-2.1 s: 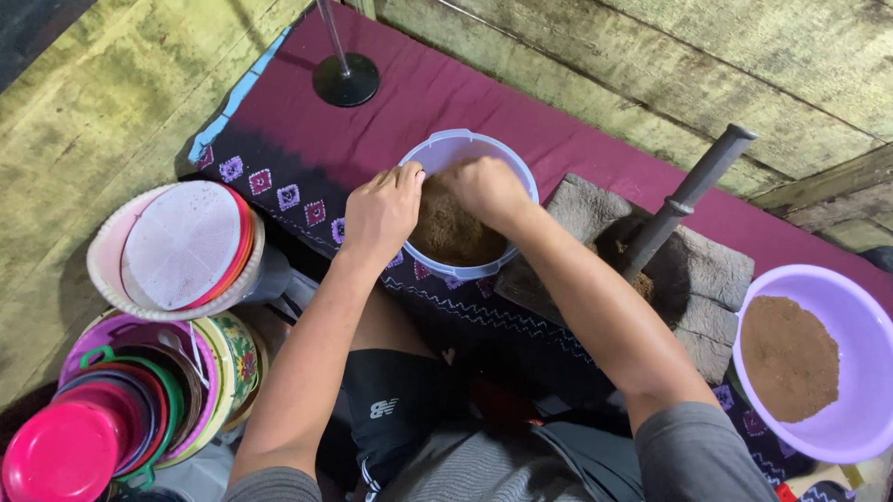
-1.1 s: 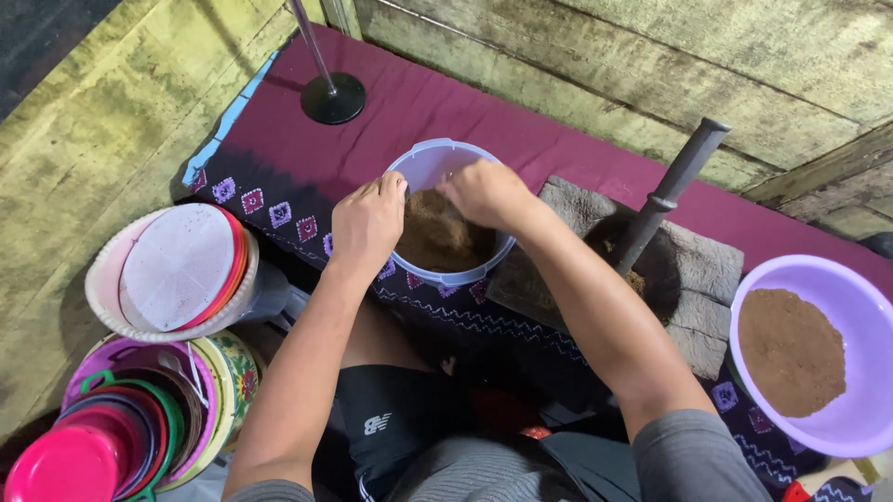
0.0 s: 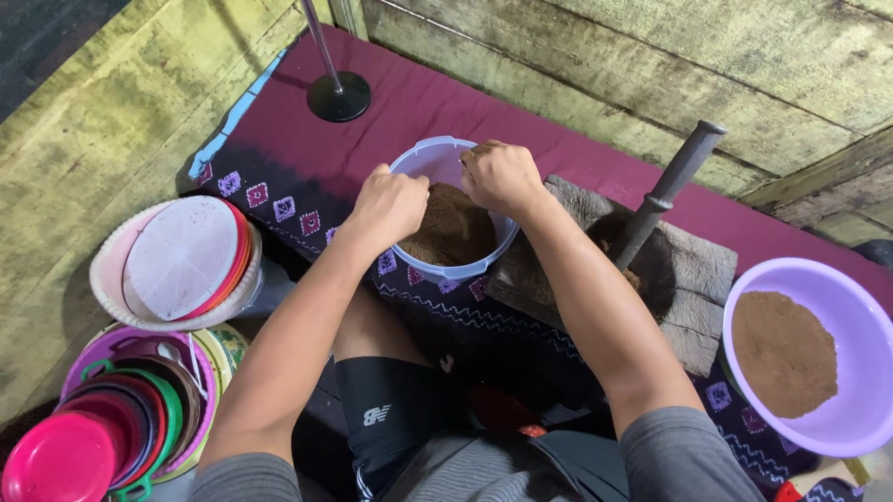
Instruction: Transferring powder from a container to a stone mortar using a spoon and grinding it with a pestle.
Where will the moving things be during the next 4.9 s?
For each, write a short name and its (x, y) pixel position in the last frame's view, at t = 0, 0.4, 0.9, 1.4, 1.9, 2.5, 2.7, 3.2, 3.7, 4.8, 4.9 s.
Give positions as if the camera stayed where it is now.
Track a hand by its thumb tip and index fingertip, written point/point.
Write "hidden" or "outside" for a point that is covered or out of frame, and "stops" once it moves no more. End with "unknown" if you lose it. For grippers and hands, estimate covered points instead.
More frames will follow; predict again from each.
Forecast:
metal spoon: hidden (427, 213) (439, 231) (450, 233) (423, 211) (432, 195) (413, 204) hidden hidden hidden hidden
left hand: (425, 191)/(419, 195) (424, 179)/(418, 182) (445, 206)/(435, 226) (458, 213)/(447, 226) (431, 183)/(423, 206) (443, 179)/(434, 186) (422, 180)/(421, 195) (417, 176)/(420, 168) (431, 176)/(436, 179) (430, 171)/(431, 170) (430, 186)/(428, 190)

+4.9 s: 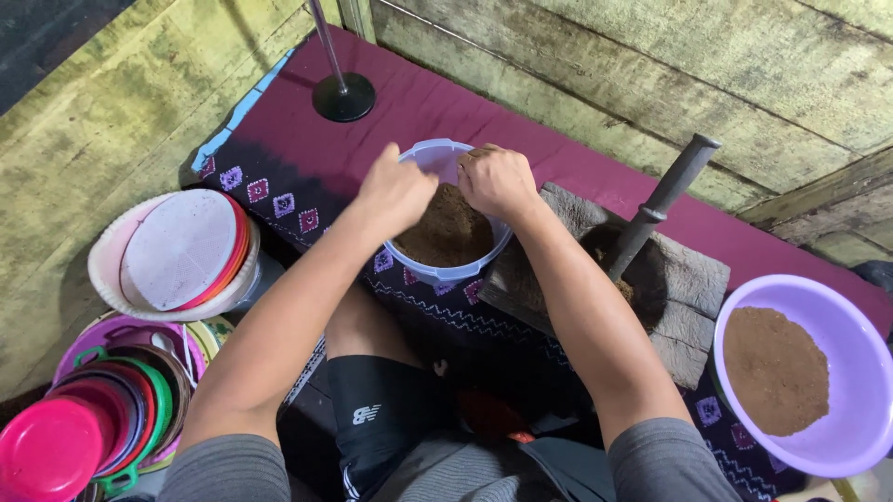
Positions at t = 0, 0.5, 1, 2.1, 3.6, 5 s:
metal spoon: hidden (461, 194) hidden (423, 220) hidden hidden
left hand: (426, 186)/(425, 190) (400, 176)/(395, 173) (395, 180)/(394, 172) (393, 177)/(392, 173) (392, 173)/(390, 181) (418, 172)/(415, 175)
right hand: (462, 173)/(470, 176) (459, 167)/(461, 167) (465, 201)/(474, 206) (413, 212)/(424, 226) (426, 200)/(431, 207) (470, 202)/(471, 202)

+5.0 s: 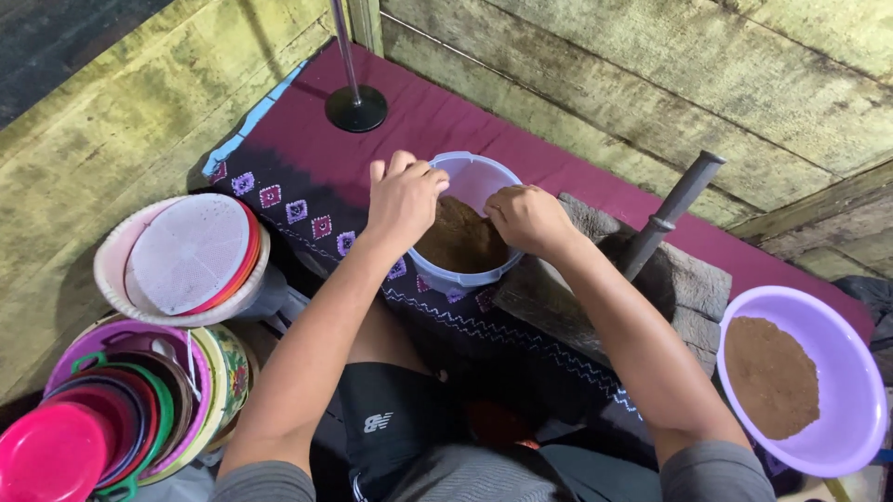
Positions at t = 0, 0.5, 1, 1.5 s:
left hand: (444, 180)/(440, 184) (436, 207)/(430, 216) (446, 195)/(442, 197) (470, 214)/(452, 222)

